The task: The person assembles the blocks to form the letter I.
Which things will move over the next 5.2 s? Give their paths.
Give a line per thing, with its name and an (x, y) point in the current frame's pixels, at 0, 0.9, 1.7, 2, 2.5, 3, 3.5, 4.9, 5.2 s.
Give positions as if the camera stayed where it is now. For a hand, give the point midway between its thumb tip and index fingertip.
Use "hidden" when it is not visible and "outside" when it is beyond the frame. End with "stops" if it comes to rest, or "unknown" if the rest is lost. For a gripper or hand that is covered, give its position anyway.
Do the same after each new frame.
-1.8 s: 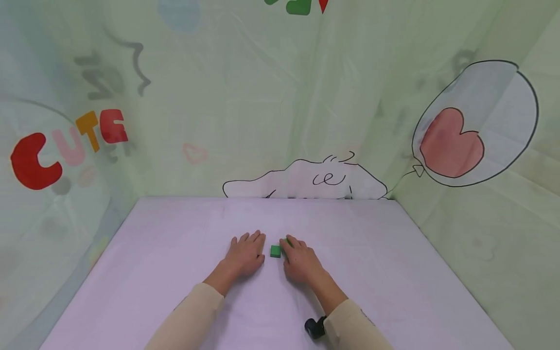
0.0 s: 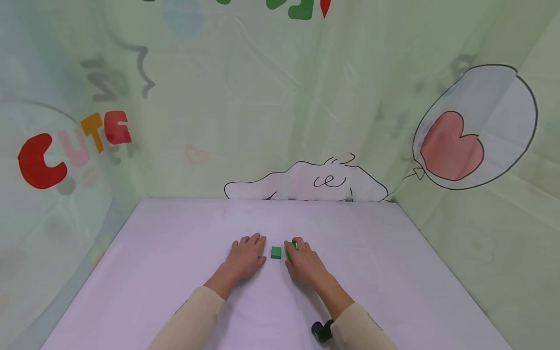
light green rectangular block: (290, 251) (287, 260) (283, 268) (283, 272) (284, 275) (284, 281) (285, 286) (277, 301) (277, 302)
right hand: (299, 251) (296, 260) (294, 267) (293, 272) (293, 275) (293, 280) (293, 284) (285, 301) (284, 302)

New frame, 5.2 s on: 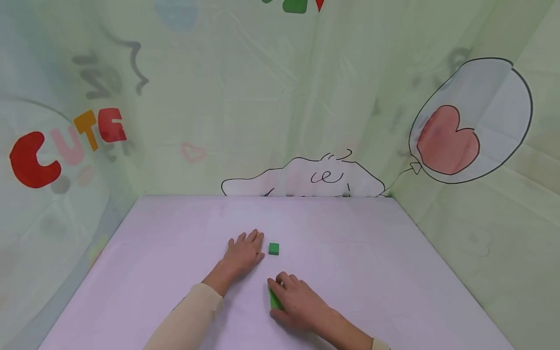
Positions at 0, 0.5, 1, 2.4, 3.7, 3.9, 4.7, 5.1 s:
right hand: (282, 298) (282, 299) (281, 301) (288, 319) stops

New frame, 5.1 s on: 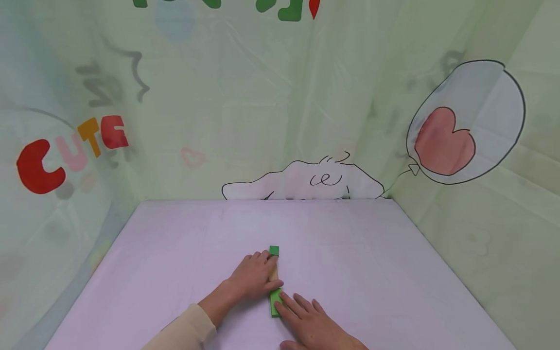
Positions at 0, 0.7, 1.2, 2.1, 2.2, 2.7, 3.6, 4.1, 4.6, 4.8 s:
left hand: (293, 269) (293, 272) (293, 271) (291, 272) (291, 272) (291, 271) (288, 272) (289, 277) (290, 284) (289, 284)

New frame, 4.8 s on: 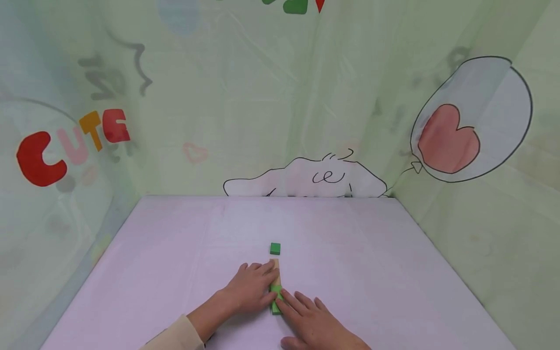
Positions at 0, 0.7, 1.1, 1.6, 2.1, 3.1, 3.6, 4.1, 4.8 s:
right hand: (288, 319) (289, 314) (291, 304) (296, 271) (296, 263) (293, 250) (292, 248) stops

